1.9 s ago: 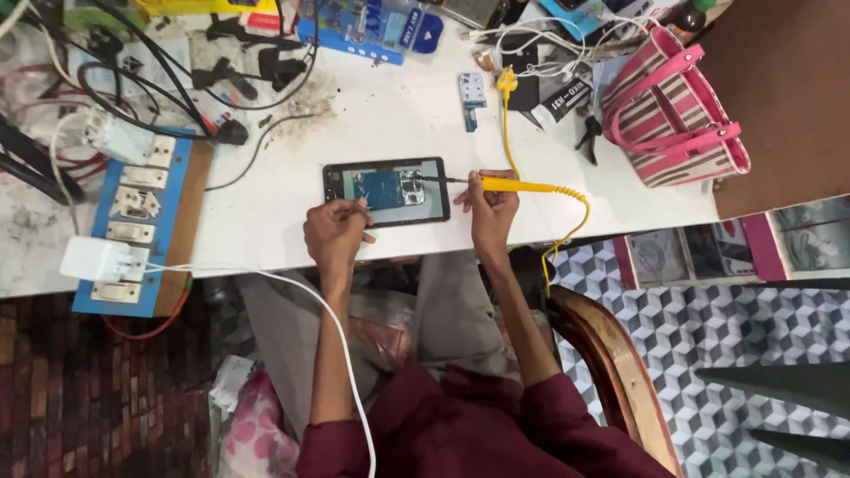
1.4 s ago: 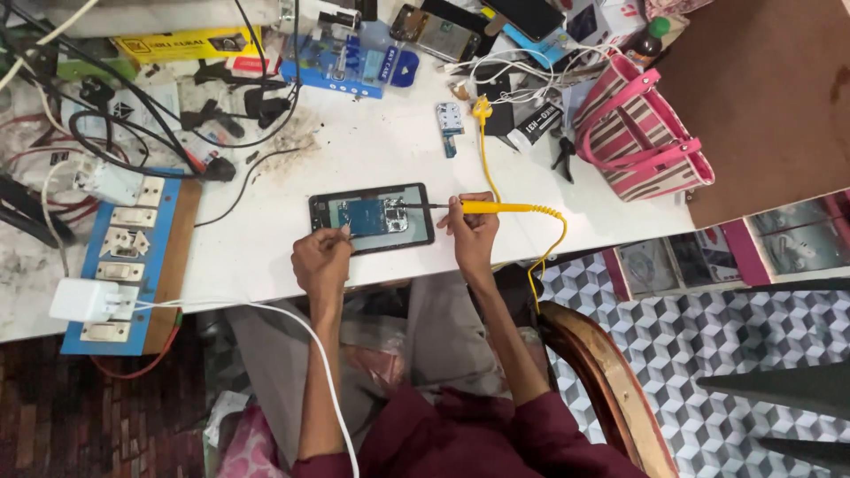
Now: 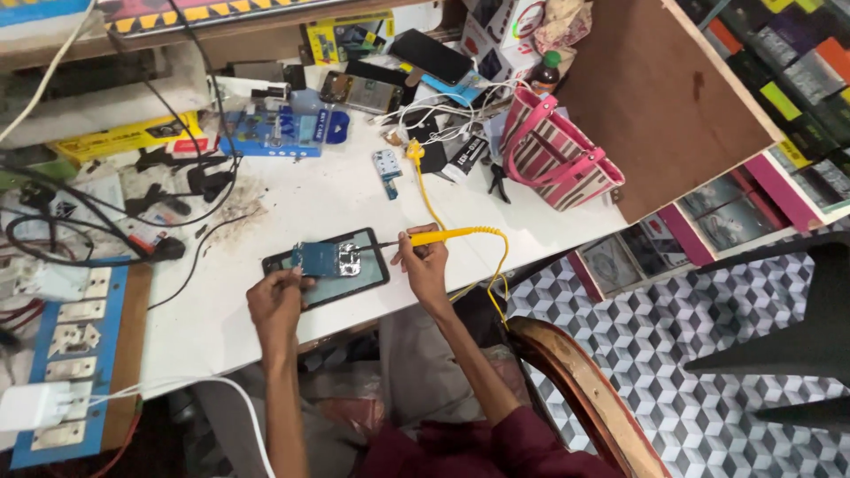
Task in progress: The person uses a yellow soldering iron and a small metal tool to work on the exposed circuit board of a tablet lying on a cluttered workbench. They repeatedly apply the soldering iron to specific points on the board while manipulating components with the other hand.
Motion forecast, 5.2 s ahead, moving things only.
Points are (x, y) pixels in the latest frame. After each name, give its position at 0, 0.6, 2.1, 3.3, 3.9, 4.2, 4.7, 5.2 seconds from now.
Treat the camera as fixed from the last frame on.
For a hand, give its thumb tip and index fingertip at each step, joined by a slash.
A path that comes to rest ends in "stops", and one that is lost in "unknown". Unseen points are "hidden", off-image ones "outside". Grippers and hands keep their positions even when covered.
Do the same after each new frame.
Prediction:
left hand: (296, 272)/(303, 276) (305, 286)/(311, 292) (307, 284)/(311, 289) (309, 283)/(311, 290) (306, 283)/(312, 291) stops

